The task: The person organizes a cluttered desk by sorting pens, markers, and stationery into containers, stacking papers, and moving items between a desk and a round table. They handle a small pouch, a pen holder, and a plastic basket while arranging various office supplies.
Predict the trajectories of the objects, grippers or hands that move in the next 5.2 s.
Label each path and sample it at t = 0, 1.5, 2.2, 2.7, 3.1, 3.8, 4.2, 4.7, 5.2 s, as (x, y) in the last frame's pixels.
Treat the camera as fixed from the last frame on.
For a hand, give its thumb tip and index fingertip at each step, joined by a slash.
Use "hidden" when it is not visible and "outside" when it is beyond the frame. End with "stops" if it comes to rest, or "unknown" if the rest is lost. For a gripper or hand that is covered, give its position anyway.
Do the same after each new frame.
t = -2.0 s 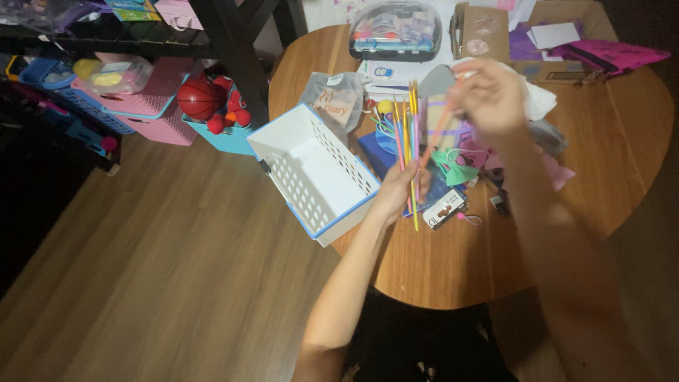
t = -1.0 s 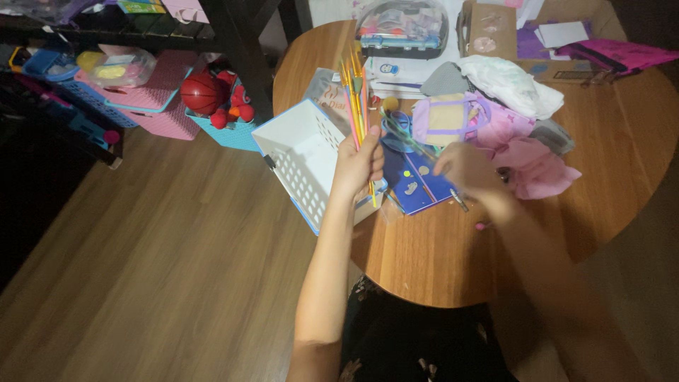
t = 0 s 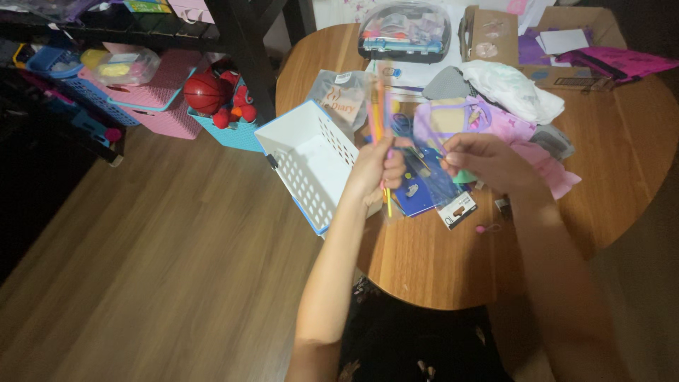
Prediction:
bunch of colorful paintbrushes and pencils: (382, 140) (408, 141) (441, 158) (413, 143) (427, 126) hidden (306, 136) (319, 187) (321, 177)
purple paintbrush: (435, 138) (410, 153) hidden hidden hidden hidden hidden hidden hidden
left hand: (387, 129)/(410, 144) (402, 142)/(416, 135) (446, 172)/(452, 181) (430, 148)/(416, 153) (425, 154)/(417, 170) (373, 160)/(351, 130) (327, 185)/(308, 157) (320, 185)/(298, 158) (338, 170)/(321, 143)
right hand: (449, 161)/(444, 161) (421, 188)/(418, 180) (470, 73)/(448, 61) (399, 125)/(383, 109) (406, 106)/(398, 96) (374, 109)/(374, 105) (309, 140)/(311, 134) (320, 180)/(318, 175) (419, 131)/(418, 129)

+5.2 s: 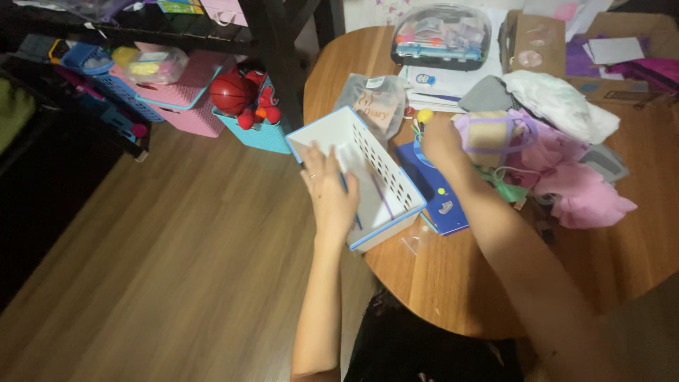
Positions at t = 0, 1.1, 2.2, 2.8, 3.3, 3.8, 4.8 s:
light green paintbrush: hidden (348, 158) (376, 188) stops
blue and purple scissors: (438, 144) (438, 144) (428, 135) (339, 143) (342, 152) (352, 172) (352, 172)
white cable: hidden (423, 145) (423, 145) (423, 145) (423, 145) (392, 189) (447, 164)
left hand: (348, 177)/(329, 149) (298, 169)/(304, 158) (319, 160)/(315, 156) (331, 169)/(329, 154) (326, 172)/(326, 148) (357, 182)/(367, 155) (352, 108)/(365, 91)
right hand: (427, 132)/(425, 130) (360, 167)/(351, 168) (438, 147)/(439, 147) (346, 161)/(357, 156) (343, 165)/(355, 167) (395, 172)/(395, 172) (441, 133)/(435, 127)

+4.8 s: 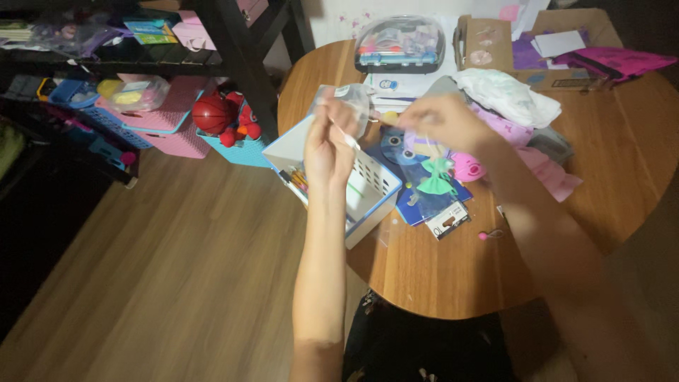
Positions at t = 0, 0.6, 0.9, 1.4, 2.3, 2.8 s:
white cable: (352, 136) (415, 149) (469, 166) (437, 161) (460, 160) (442, 183)
left hand: (320, 108)/(331, 90) (366, 115)/(381, 101) (403, 149)/(421, 163) (397, 132)/(404, 119) (410, 140)/(407, 125) (408, 157)/(420, 165)
right hand: (408, 124)/(402, 119) (414, 156)/(403, 161) (438, 141)/(431, 142) (413, 167)/(411, 153) (419, 147)/(417, 130) (414, 151)/(410, 142)

